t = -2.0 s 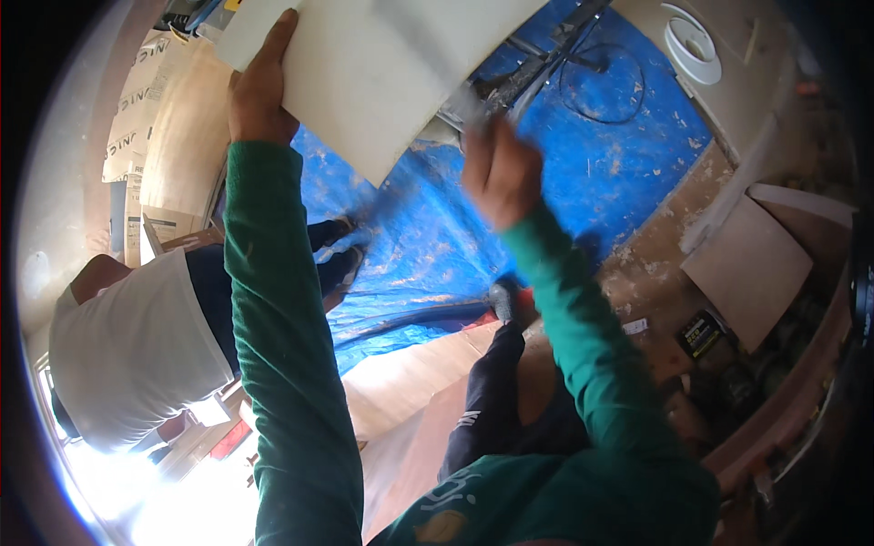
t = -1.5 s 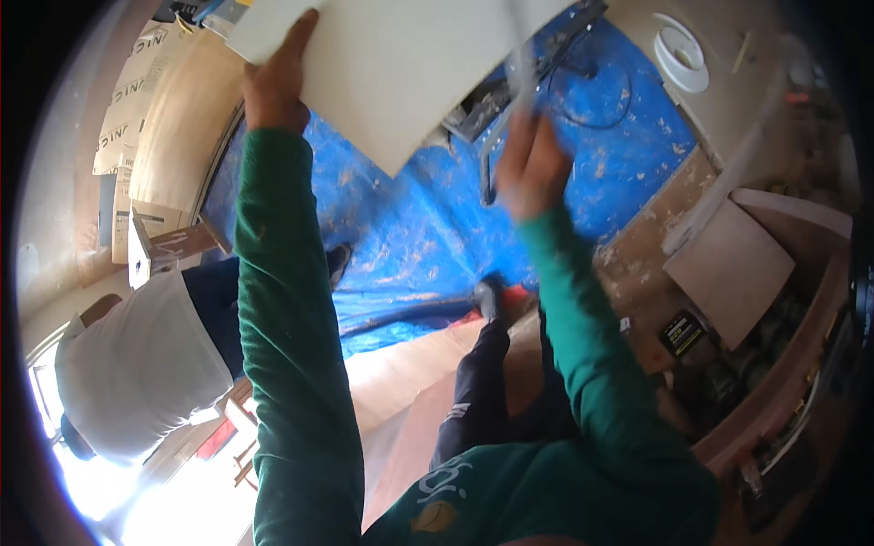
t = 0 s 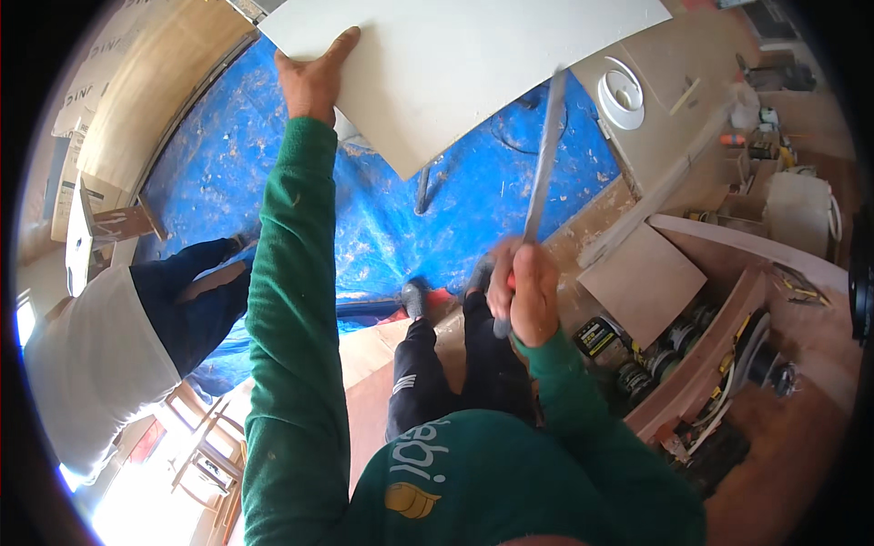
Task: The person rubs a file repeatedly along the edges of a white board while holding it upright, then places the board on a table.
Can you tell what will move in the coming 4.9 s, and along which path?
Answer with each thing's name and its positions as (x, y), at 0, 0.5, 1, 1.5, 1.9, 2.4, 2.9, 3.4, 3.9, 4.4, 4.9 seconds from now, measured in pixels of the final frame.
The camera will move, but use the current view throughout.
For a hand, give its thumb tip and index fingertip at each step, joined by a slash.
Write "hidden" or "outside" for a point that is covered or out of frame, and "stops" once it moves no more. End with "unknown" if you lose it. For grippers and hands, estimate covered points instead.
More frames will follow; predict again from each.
metal file with red and black handle: (538, 202) (513, 192) (541, 214) (550, 248) (537, 293) (556, 269) (535, 257) (485, 234) (471, 190) (493, 189) (444, 210)
white board: (451, 41) (444, 41) (463, 30) (463, 30) (463, 30) (463, 30) (463, 30) (440, 56) (440, 50) (433, 62) (429, 70)
left hand: (352, 35)/(307, 39) (346, 36)/(308, 40) (369, 57)/(320, 31) (568, 200)/(563, 198) (554, 174)/(553, 198) (299, 131)/(283, 131) (315, 89)/(275, 103) (327, 35)/(328, 59) (333, 36)/(320, 64) (334, 39)/(318, 65) (345, 40)/(340, 55)
right hand: (528, 240)/(495, 251) (520, 230)/(500, 258) (551, 244)/(519, 287) (560, 282)/(527, 325) (559, 319)/(539, 369) (573, 306)/(568, 359) (552, 291)/(538, 351) (493, 275)/(494, 259) (483, 247)/(480, 208) (487, 240)/(482, 217) (455, 230)/(462, 230)

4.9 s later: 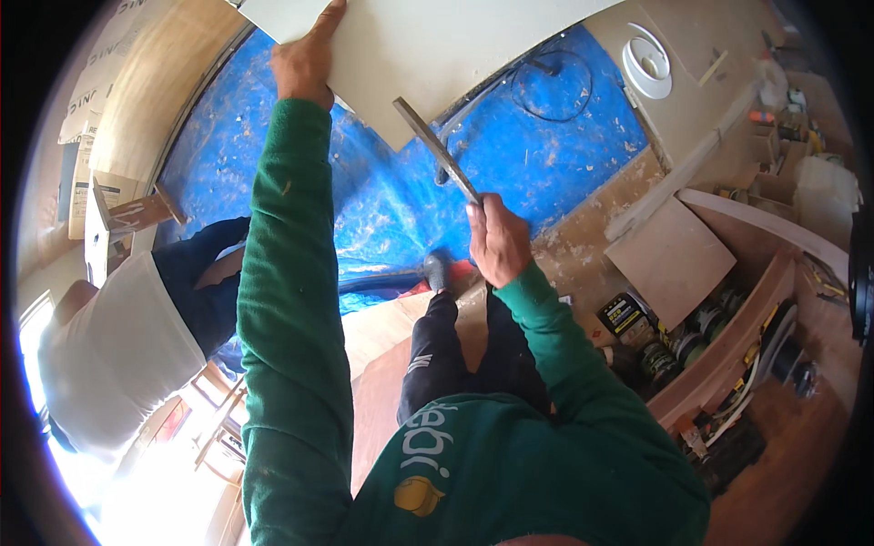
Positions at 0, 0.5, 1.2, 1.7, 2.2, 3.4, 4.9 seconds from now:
metal file with red and black handle: (457, 177) (498, 92) (477, 129) (483, 123) (455, 140) (448, 138) (598, 86)
white board: (426, 25) (439, 22) (434, 15) outside outside outside outside
left hand: (339, 5)/(339, 21) outside (352, 4)/(344, 1) (354, 6)/(345, 4) (352, 5)/(343, 3) (354, 7)/(340, 5) (369, 14)/outside
right hand: (470, 200)/(478, 200) (498, 121)/(505, 134) (499, 153)/(508, 162) (486, 174)/(500, 185) (476, 166)/(492, 177) (460, 163)/(479, 174) (581, 113)/(578, 128)

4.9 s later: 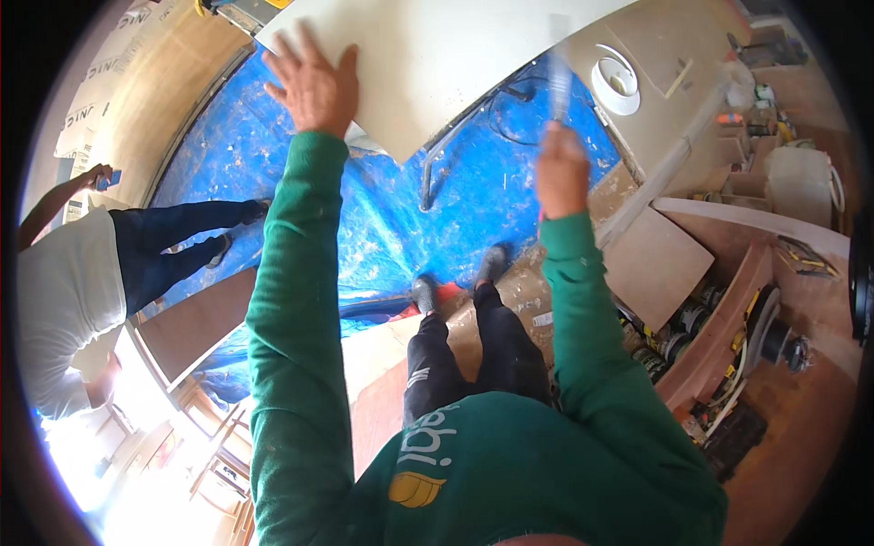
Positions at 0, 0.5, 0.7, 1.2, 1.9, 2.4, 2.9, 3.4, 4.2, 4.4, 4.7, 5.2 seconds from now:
metal file with red and black handle: (559, 109) (533, 205) (414, 197) (407, 190) (447, 160) (461, 139) (510, 92) (459, 191) (452, 182) (454, 168) (447, 167) (463, 120)
white board: (434, 34) (430, 46) (390, 45) (392, 56) (415, 53) (426, 45) (442, 39) (441, 26) (442, 34) (438, 33) (437, 29) (452, 30)
left hand: (363, 56)/(301, 34) (461, 270)/(475, 242) (366, 33)/outside (397, 33)/outside (405, 40)/outside (411, 38)/outside (415, 40)/(397, 5) (411, 44)/(387, 15) (339, 17)/(315, 2) (320, 18)/(298, 5) (302, 22)/(288, 10) (305, 20)/(290, 7)
right hand: (545, 135)/(545, 147) (522, 226)/(512, 239) (428, 215)/(428, 217) (424, 183)/(429, 190) (449, 168)/(452, 174) (478, 150)/(478, 160) (507, 130)/(505, 143) (475, 195)/(482, 206) (467, 187)/(479, 199) (464, 193)/(476, 203) (459, 188)/(474, 202) (466, 156)/(479, 174)

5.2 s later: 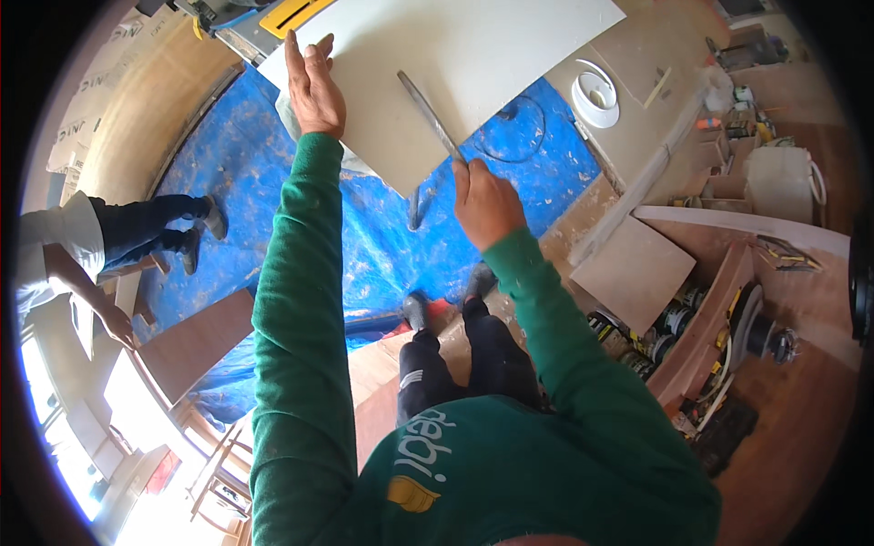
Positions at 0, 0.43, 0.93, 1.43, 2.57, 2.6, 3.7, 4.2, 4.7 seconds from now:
metal file with red and black handle: (451, 147) (434, 198) (453, 179) (549, 112) (502, 73) (506, 76) (496, 87) (444, 179) (489, 107)
white board: (440, 61) (429, 60) (430, 65) (421, 56) (412, 65) (412, 67) (414, 69) (428, 60) (437, 48)
left hand: (304, 52)/(287, 37) (301, 54)/(283, 38) (308, 50)/(287, 34) (392, 87)/(373, 49) (423, 30)/(445, 15) (422, 32)/(442, 17) (446, 40)/(434, 6) (443, 41)/(436, 9) (419, 62)/(394, 29)
right hand: (454, 182)/(466, 197) (446, 225)/(458, 236) (467, 197)/(479, 211) (546, 130)/(539, 144) (437, 146)/(437, 147) (443, 143)/(443, 144) (478, 126)/(479, 123) (459, 186)/(463, 190) (498, 140)/(501, 148)

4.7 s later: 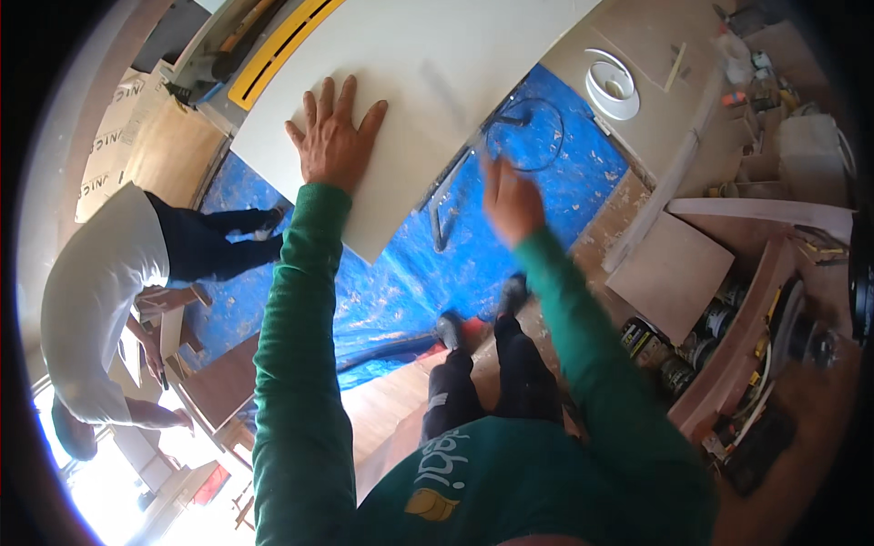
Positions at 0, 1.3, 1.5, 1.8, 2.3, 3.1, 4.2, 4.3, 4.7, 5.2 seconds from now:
metal file with red and black handle: (474, 136) (450, 220) (454, 160) (446, 168) (447, 217) (486, 157) (597, 257) (605, 263) (604, 322) (635, 301)
left hand: (389, 104)/(359, 73) (368, 113)/(343, 87) (368, 114)/(344, 88) (369, 113)/(347, 87) (367, 113)/(347, 86) (374, 124)/(352, 90) (403, 295)/(367, 260) (447, 309)/(411, 271) (603, 193)/(607, 226) (625, 218)/(602, 175)
right hand: (486, 173)/(494, 178) (465, 228)/(481, 239) (464, 201)/(479, 213) (457, 209)/(474, 220) (466, 229)/(482, 239) (507, 196)/(508, 202) (611, 276)/(587, 287) (618, 283)/(600, 312) (616, 340)/(603, 379) (642, 313)/(650, 344)

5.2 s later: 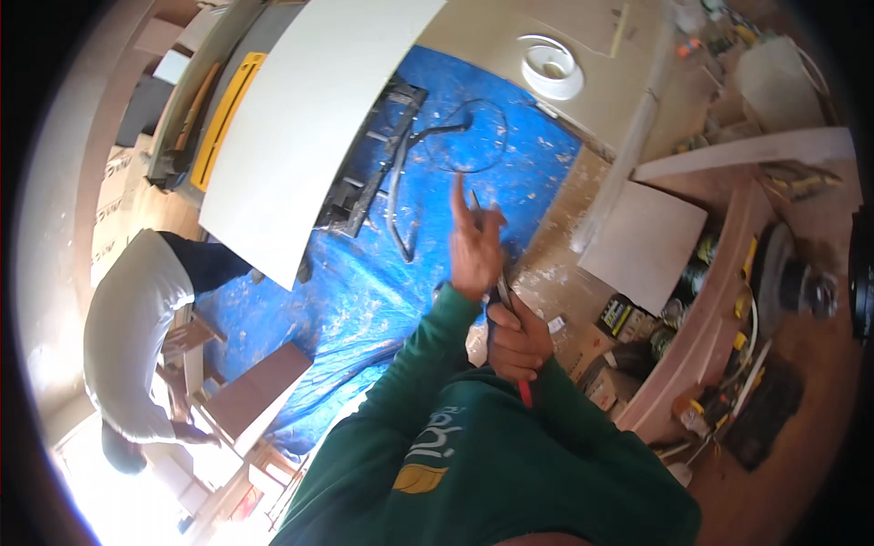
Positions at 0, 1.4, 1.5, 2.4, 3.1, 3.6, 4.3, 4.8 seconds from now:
metal file with red and black handle: (501, 284) (383, 107) (384, 148) (360, 184) (341, 205) (380, 106) (389, 171) (394, 118)
white board: (307, 126) (306, 147) (306, 152) (305, 156) (292, 163) (298, 163) (315, 150) (307, 144)
left hand: (486, 207)/(452, 175) (301, 107)/(268, 88) (301, 111)/(268, 93) (293, 112)/(272, 91) (277, 105)/(277, 87) (280, 118)/(283, 95) (296, 104)/(273, 94) (243, 124)/(230, 115)
right hand: (519, 293)/(521, 324) (376, 134)/(379, 138) (384, 173)/(382, 165) (368, 193)/(377, 194) (355, 214)/(357, 211) (372, 148)/(376, 148) (398, 186)/(411, 193) (404, 143)/(411, 150)

